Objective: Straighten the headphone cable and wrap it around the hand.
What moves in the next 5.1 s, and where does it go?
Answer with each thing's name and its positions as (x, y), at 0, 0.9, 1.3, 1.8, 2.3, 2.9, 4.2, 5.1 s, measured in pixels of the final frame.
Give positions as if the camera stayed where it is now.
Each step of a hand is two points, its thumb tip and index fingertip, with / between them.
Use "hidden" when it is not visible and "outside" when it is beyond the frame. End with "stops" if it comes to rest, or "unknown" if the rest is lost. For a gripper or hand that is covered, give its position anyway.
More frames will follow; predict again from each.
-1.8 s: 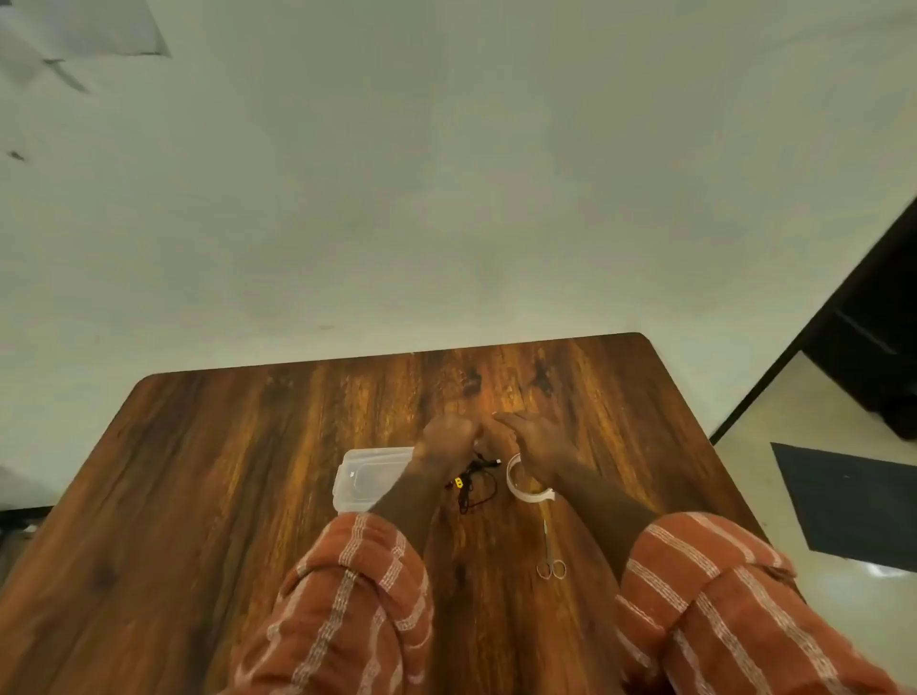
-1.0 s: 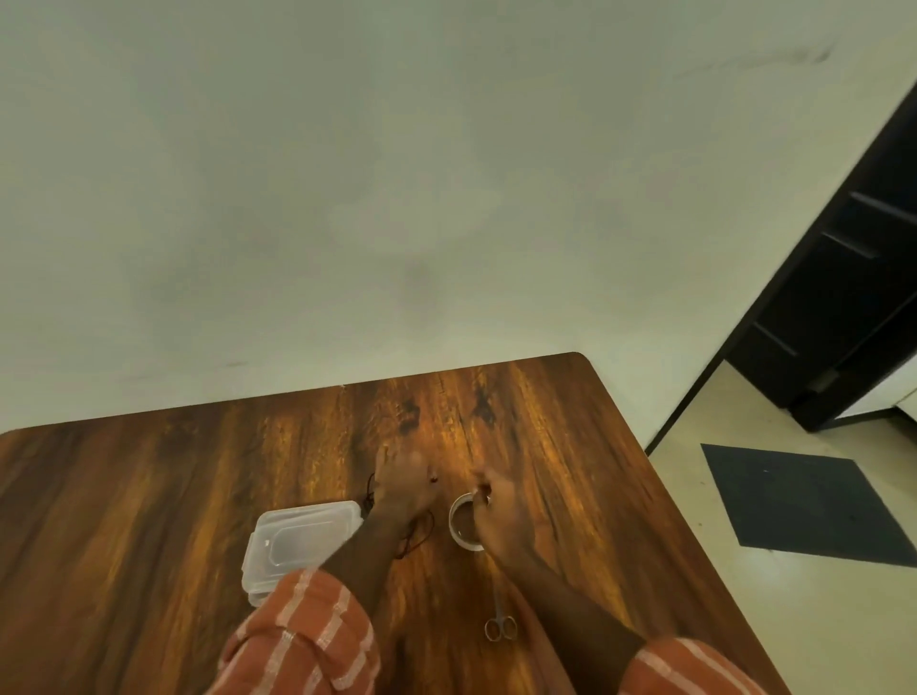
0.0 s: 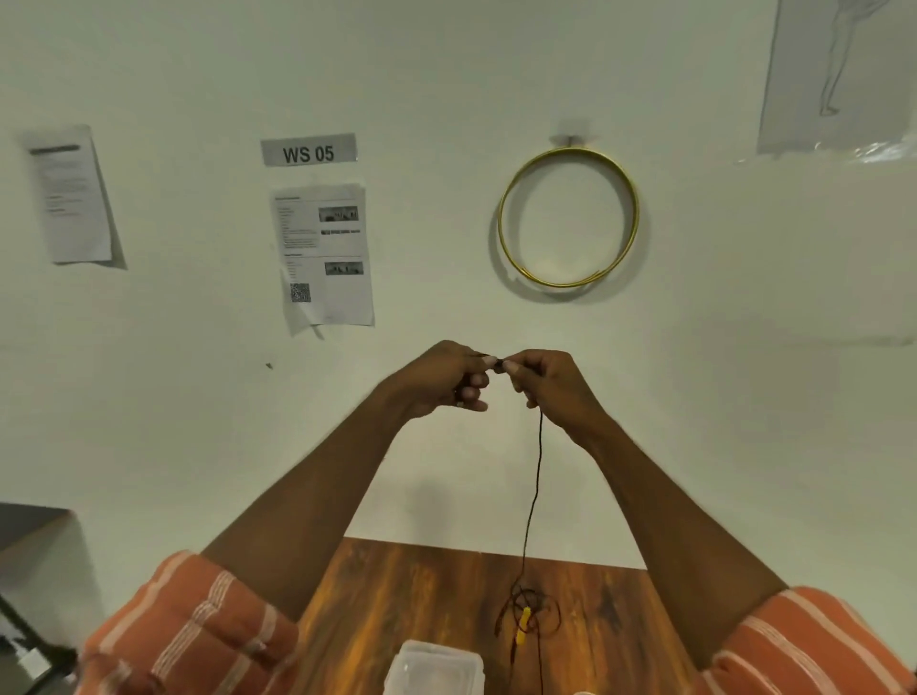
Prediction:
black wired earphones with yellow tie: (536, 494) (548, 534) (523, 459) (517, 409) (527, 394) (567, 404) (514, 331) (510, 529)
left hand: (492, 359)/(501, 376) (373, 429)/(378, 455) (492, 383)/(488, 412) (377, 411)/(383, 433) (495, 309)/(495, 329) (522, 304)/(522, 316) (429, 148)/(448, 163) (508, 417)/(500, 429)
right hand: (509, 366)/(496, 376) (516, 453)/(500, 465) (484, 395)/(481, 410) (550, 406)/(547, 415) (512, 346)/(516, 357) (535, 336)/(530, 341) (584, 537)/(600, 564) (566, 417)/(549, 416)

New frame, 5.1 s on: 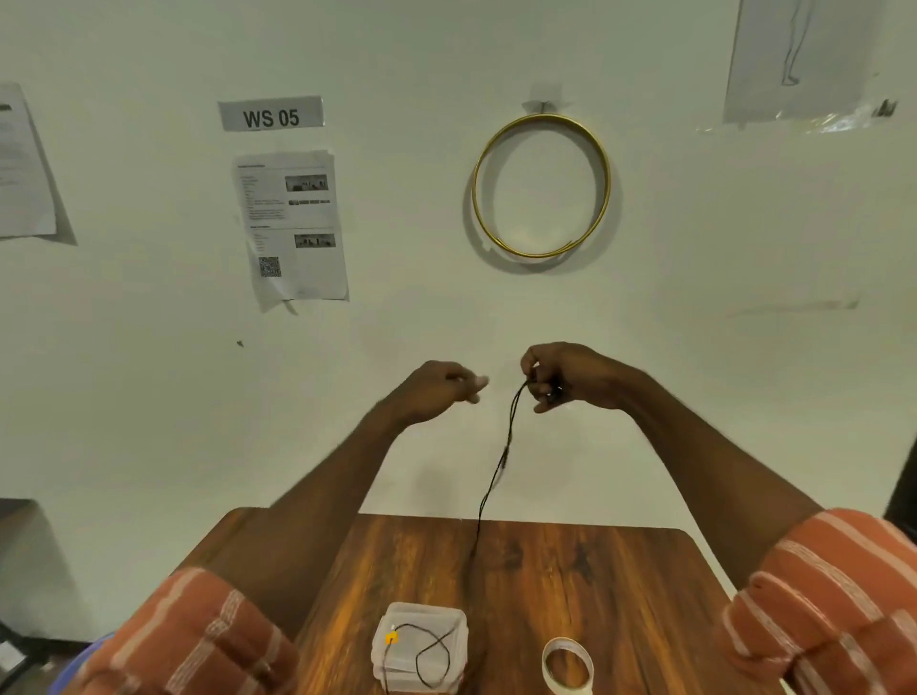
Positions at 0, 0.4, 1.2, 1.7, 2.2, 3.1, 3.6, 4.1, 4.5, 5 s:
black wired earphones with yellow tie: (490, 487) (473, 494) (522, 477) (532, 486) (470, 406) (504, 387) (461, 379) (513, 380) (438, 382) (494, 375)
left hand: (486, 383)/(479, 395) (506, 374)/(513, 395) (499, 365)/(487, 376) (466, 374)/(485, 393) (455, 346)/(464, 329) (493, 389)/(520, 416) (428, 236)/(449, 243) (499, 340)/(555, 362) (429, 266)/(433, 267) (476, 327)/(533, 346)
right hand: (542, 381)/(526, 381) (529, 374)/(515, 375) (513, 372)/(486, 413) (510, 365)/(499, 380) (494, 410)/(477, 421) (543, 357)/(527, 373) (495, 445)/(479, 457) (530, 343)/(524, 363) (488, 445)/(479, 463) (512, 366)/(503, 392)

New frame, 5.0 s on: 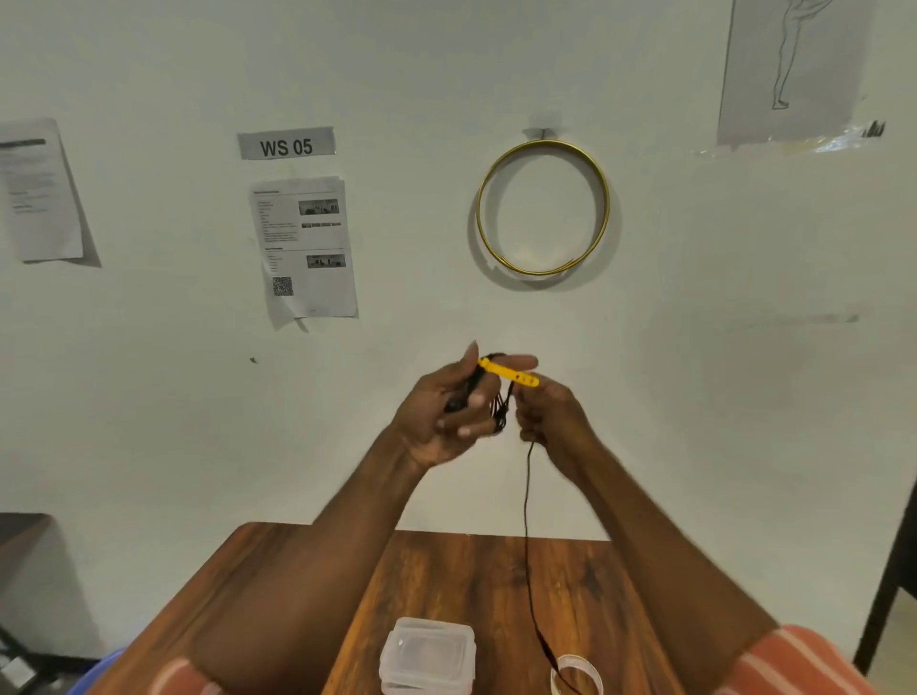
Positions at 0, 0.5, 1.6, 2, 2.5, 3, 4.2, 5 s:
black wired earphones with yellow tie: (497, 390) (474, 416) (505, 468) (488, 454) (482, 500) (471, 505) (488, 526) (476, 528)
left hand: (479, 344)/(534, 361) (478, 367)/(488, 415) (499, 415)/(545, 474) (475, 410)/(502, 444) (487, 469)/(490, 488) (475, 474)/(471, 488) (483, 489)/(472, 511) (478, 481)/(463, 510)
right hand: (515, 381)/(506, 406) (501, 412)/(493, 433) (518, 414)/(513, 422) (497, 451)/(494, 469) (498, 488)/(494, 505) (510, 518)/(492, 515) (489, 533)/(480, 513) (495, 495)/(457, 518)

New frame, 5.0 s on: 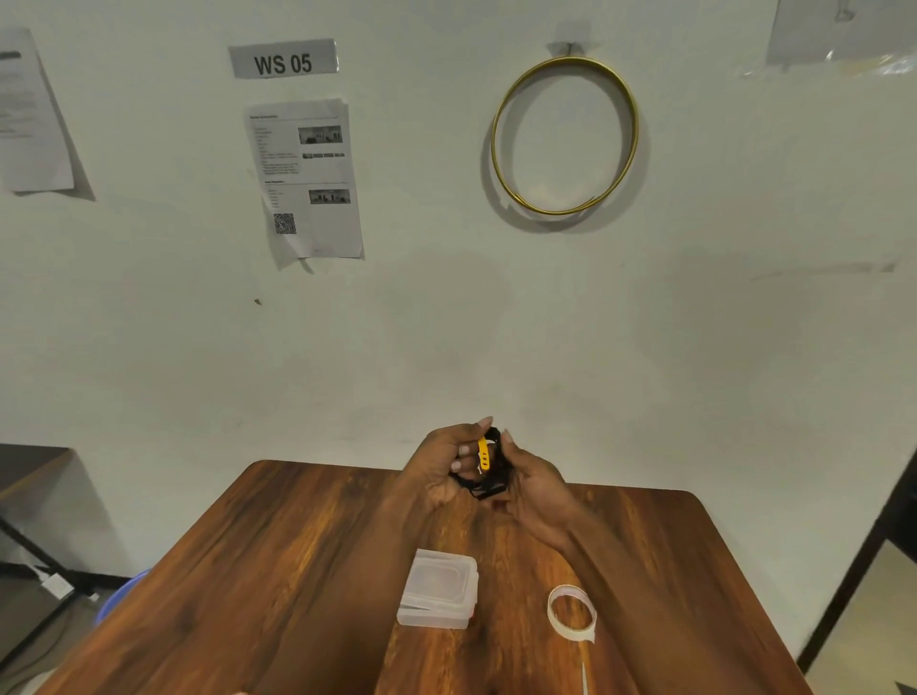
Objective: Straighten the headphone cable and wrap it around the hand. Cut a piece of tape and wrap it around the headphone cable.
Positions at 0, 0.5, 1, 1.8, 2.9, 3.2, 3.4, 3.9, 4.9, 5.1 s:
black wired earphones with yellow tie: (486, 463) (487, 489) (483, 631) (482, 683) (483, 691) stops
roll of white tape: (572, 613) (572, 613) (572, 613) (572, 613) (544, 557) (543, 518) (545, 507) (539, 500) (502, 558) (497, 558)
left hand: (487, 421)/(472, 448) (472, 468)/(486, 470) (461, 629)/(464, 629) (467, 682)/(462, 676) (519, 532)/(529, 506) (534, 496)/(544, 469) (542, 475)/(550, 469) (520, 454)/(528, 450) (495, 512)/(491, 503) (488, 508)/(485, 502)
right hand: (504, 435)/(465, 455) (506, 476)/(482, 481) (502, 636)/(504, 635) (493, 677)/(499, 674) (551, 527)/(543, 543) (549, 478)/(546, 481) (544, 467)/(544, 462) (537, 474)/(547, 489) outside outside/(577, 687)

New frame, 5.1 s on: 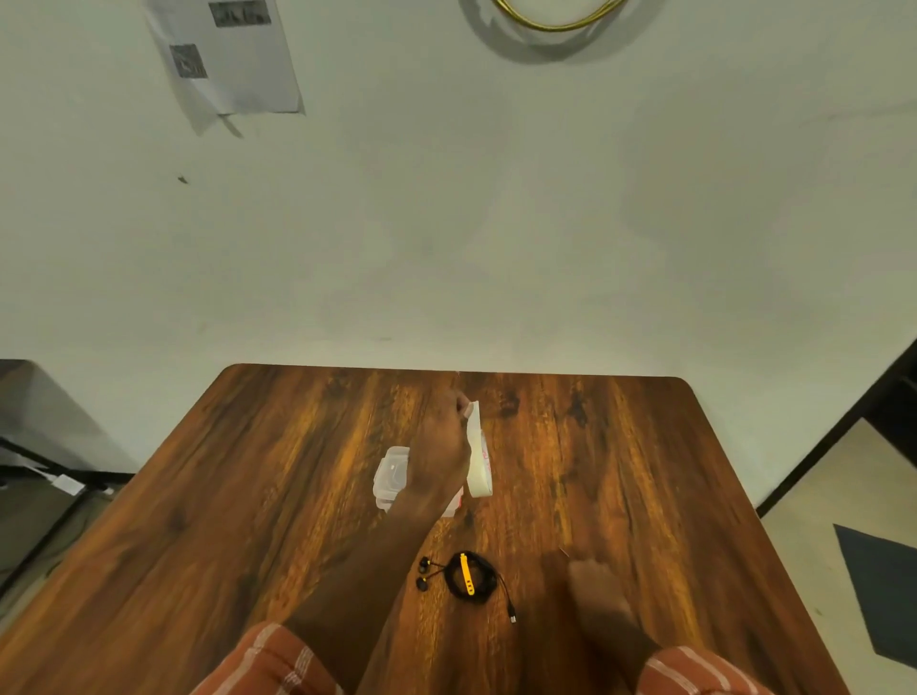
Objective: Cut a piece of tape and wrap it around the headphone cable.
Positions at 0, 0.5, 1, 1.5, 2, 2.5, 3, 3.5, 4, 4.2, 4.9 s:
roll of white tape: (479, 461) (486, 442) (500, 413) (492, 406) (492, 408) (493, 413) (488, 428) (492, 501) (491, 506) (496, 478) (552, 461)
small metal scissors: (567, 557) (548, 450) (543, 387) (532, 354) (522, 378) (519, 378) (521, 401) (545, 484) (565, 555) (572, 578) (572, 578)
small piece of white tape: hidden hidden hidden hidden hidden hidden (487, 379) (504, 451) (500, 456) (503, 429) (482, 394)
left hand: (468, 412)/(465, 405) (479, 394)/(480, 392) (488, 364)/(496, 364) (483, 354)/(481, 350) (495, 356)/(489, 349) (500, 358)/(493, 353) (480, 373)/(481, 374) (504, 454)/(504, 447) (504, 463)/(502, 448) (499, 427)/(500, 424) (475, 391)/(477, 389)
right hand: (560, 576)/(558, 563) (541, 466)/(541, 462) (544, 392)/(521, 387) (535, 384)/(532, 363) (536, 393)/(529, 381) (539, 391)/(528, 380) (529, 426)/(537, 429) unknown

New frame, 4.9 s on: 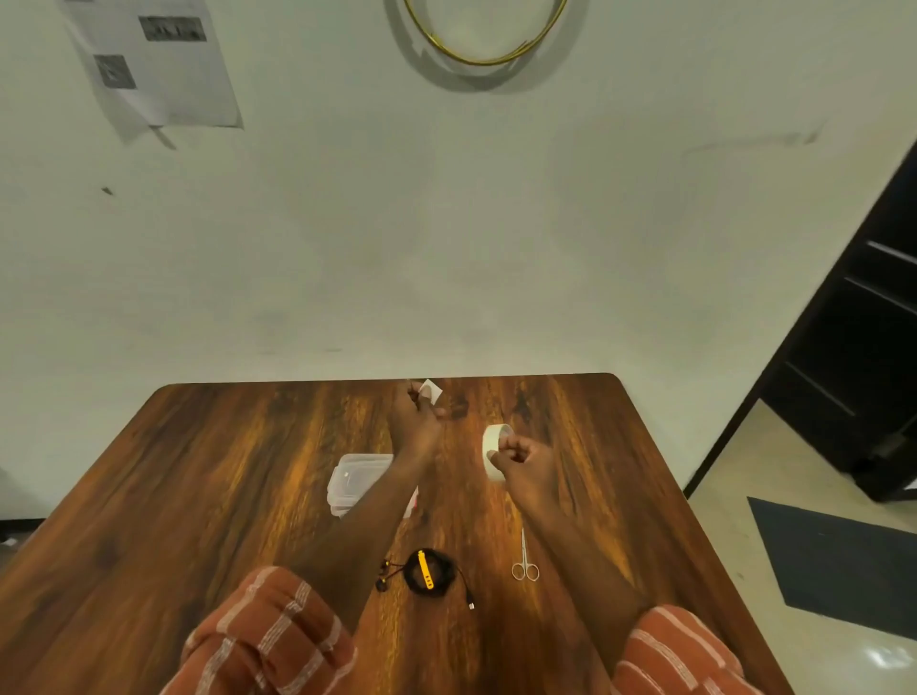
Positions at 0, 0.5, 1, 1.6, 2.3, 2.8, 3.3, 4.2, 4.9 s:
black wired earphones with yellow tie: (427, 572) (427, 572) (427, 572) (427, 572) (435, 571) (436, 546) (435, 519) stops
roll of white tape: (497, 451) (498, 498) stops
small piece of white tape: (430, 393) (434, 455) (449, 474) (489, 507) (525, 594) (508, 578) (477, 510) (436, 521) (433, 505)
left hand: (423, 391)/(425, 389) (430, 458)/(432, 443) (445, 484)/(452, 473) (432, 511)/(442, 506) (433, 552)/(434, 541) (443, 536)/(444, 543) (431, 504)/(449, 509) (425, 502)/(430, 494) (439, 523)/(443, 503)
right hand: (494, 457)/(497, 450) (485, 496)/(501, 498) (468, 469)/(452, 487) (490, 517)/(483, 522) (520, 600)/(519, 605) (506, 580)/(506, 580) (474, 517)/(476, 515) (438, 529)/(441, 528) (447, 521)/(428, 511)

